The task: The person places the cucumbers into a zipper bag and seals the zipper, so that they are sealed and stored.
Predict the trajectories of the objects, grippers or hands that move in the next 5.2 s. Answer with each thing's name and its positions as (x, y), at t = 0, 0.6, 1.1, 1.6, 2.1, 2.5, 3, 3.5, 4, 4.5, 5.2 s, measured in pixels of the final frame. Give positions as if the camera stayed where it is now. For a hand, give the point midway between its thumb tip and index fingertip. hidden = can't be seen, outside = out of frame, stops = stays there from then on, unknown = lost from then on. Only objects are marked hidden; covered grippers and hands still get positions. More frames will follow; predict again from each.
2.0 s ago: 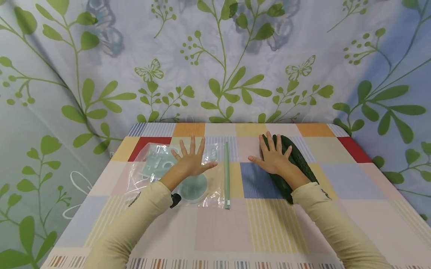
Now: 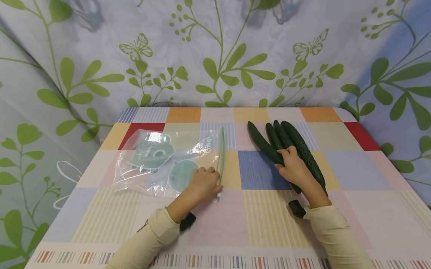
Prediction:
curved dark green cucumber: (272, 153) (258, 160) (251, 169) (245, 168) (234, 167) (217, 160) (210, 159) (215, 157) (219, 157) (212, 153) (186, 144)
left hand: (222, 184) (221, 185) (220, 182) (216, 167) (215, 172) (215, 170) (216, 169) (219, 168) (220, 173) (220, 173) (224, 173)
right hand: (280, 157) (276, 166) (270, 172) (271, 171) (272, 168) (257, 160) (247, 156) (250, 157) (261, 162) (255, 155) (231, 148)

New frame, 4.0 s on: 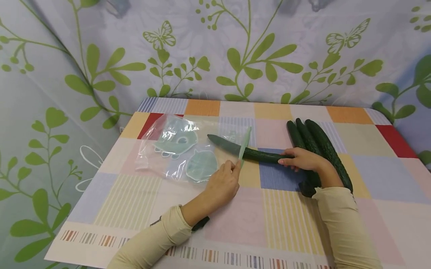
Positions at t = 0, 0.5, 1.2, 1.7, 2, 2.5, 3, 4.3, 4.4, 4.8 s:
curved dark green cucumber: (246, 153) (239, 148) (217, 137) (215, 142) (216, 143) (210, 145) (210, 144) (207, 138) stops
right hand: (283, 161) (277, 154) (252, 144) (249, 145) (256, 151) (250, 157) (249, 154) (248, 143) stops

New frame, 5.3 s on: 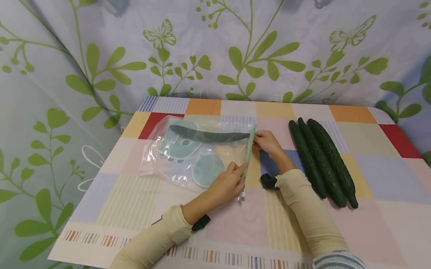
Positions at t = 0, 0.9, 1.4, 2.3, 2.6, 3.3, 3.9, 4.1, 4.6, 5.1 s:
slender dark green cucumber: (306, 158) (306, 158) (306, 158) (308, 159) (311, 159) (323, 151) (316, 151) (314, 151) (305, 153) (301, 157)
right hand: (254, 137) (277, 148) (313, 166) (320, 176) (323, 171) (341, 161) (340, 162) (340, 163) (336, 165) (332, 168)

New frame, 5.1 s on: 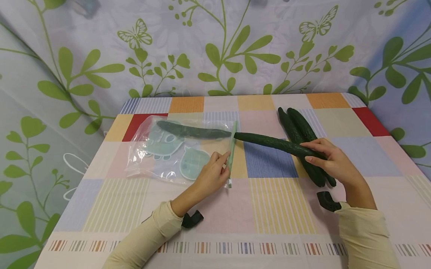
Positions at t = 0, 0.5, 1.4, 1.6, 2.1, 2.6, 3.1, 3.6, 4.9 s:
slender dark green cucumber: (280, 145) (275, 146) (266, 149) (262, 149) (252, 148) (234, 145) (218, 139) (208, 136) (207, 143)
left hand: (232, 160) (231, 158) (231, 158) (231, 158) (232, 159) (231, 156) (229, 152) (227, 150) (230, 161)
right hand: (307, 152) (302, 153) (293, 154) (289, 155) (278, 153) (259, 149) (244, 144) (235, 141) (230, 148)

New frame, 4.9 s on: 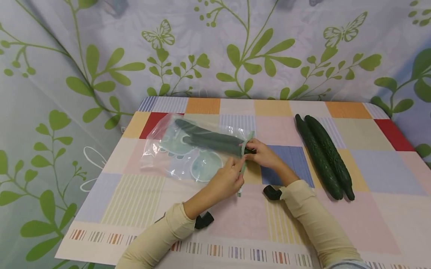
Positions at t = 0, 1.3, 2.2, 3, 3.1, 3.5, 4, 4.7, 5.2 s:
slender dark green cucumber: (222, 146) (227, 144) (218, 143) (211, 140) (209, 140) (207, 141) stops
left hand: (246, 166) (254, 164) (256, 165) (256, 161) (255, 161) (255, 162) (251, 179) stops
right hand: (245, 152) (266, 147) (256, 150) (249, 149) (248, 149) (247, 149) (248, 149) (251, 150) (273, 156)

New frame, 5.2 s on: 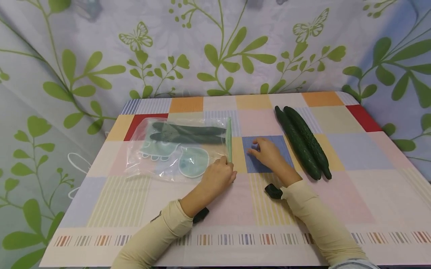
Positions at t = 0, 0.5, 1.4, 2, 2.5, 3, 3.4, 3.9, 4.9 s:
long dark green cucumber: (297, 143) (297, 143) (297, 143) (302, 140) (304, 136) (293, 142) (276, 152) (265, 157) (204, 145)
right hand: (254, 147) (289, 143) (305, 155) (316, 149) (324, 148) (319, 156) (304, 162) (289, 164) (232, 147)

